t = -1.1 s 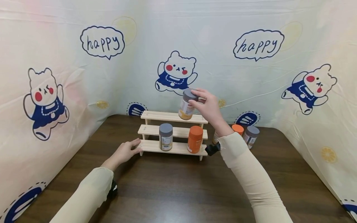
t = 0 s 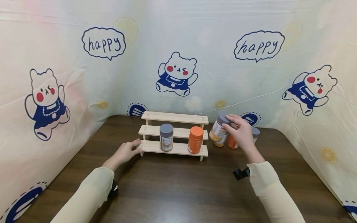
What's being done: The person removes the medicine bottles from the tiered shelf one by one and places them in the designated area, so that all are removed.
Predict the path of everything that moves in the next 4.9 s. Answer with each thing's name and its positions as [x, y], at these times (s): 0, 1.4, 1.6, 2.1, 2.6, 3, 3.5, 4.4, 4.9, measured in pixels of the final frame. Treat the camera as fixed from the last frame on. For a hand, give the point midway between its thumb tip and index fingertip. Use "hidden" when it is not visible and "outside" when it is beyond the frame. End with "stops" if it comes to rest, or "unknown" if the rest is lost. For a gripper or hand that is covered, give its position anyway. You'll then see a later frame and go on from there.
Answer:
gray-capped medicine bottle: [220, 128] [224, 147] stops
right hand: [219, 120] [221, 142] [221, 142] [222, 142] [220, 134] [210, 129] [197, 131] [191, 134] [191, 134]

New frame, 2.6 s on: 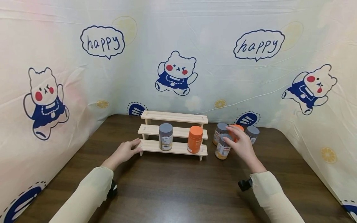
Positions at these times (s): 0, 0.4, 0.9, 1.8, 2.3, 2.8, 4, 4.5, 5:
orange medicine bottle: [195, 139] [195, 139] [195, 139] [195, 139] [195, 139] [198, 137] [239, 128] [249, 138] [242, 148]
right hand: [220, 133] [210, 129] [196, 130] [190, 133] [190, 134] [195, 131] [242, 121] [248, 130] [240, 140]

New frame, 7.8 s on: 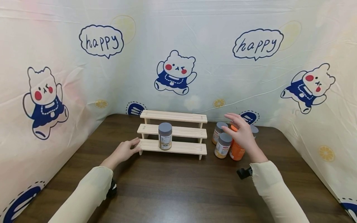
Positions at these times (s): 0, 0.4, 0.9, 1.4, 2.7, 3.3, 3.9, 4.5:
gray-capped medicine bottle: [165, 136] [165, 136] [165, 136] [165, 136] [165, 136] [168, 136] [181, 131] [204, 124]
right hand: [218, 122] [199, 120] [177, 123] [162, 129] [159, 131] [162, 131] [177, 124] [202, 117]

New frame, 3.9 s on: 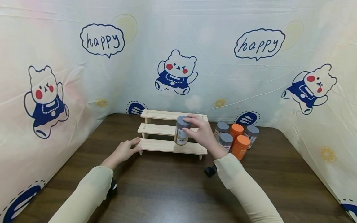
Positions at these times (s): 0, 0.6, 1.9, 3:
gray-capped medicine bottle: [182, 131] [205, 124] [259, 126] [257, 148]
right hand: [178, 124] [203, 117] [261, 118] [255, 142]

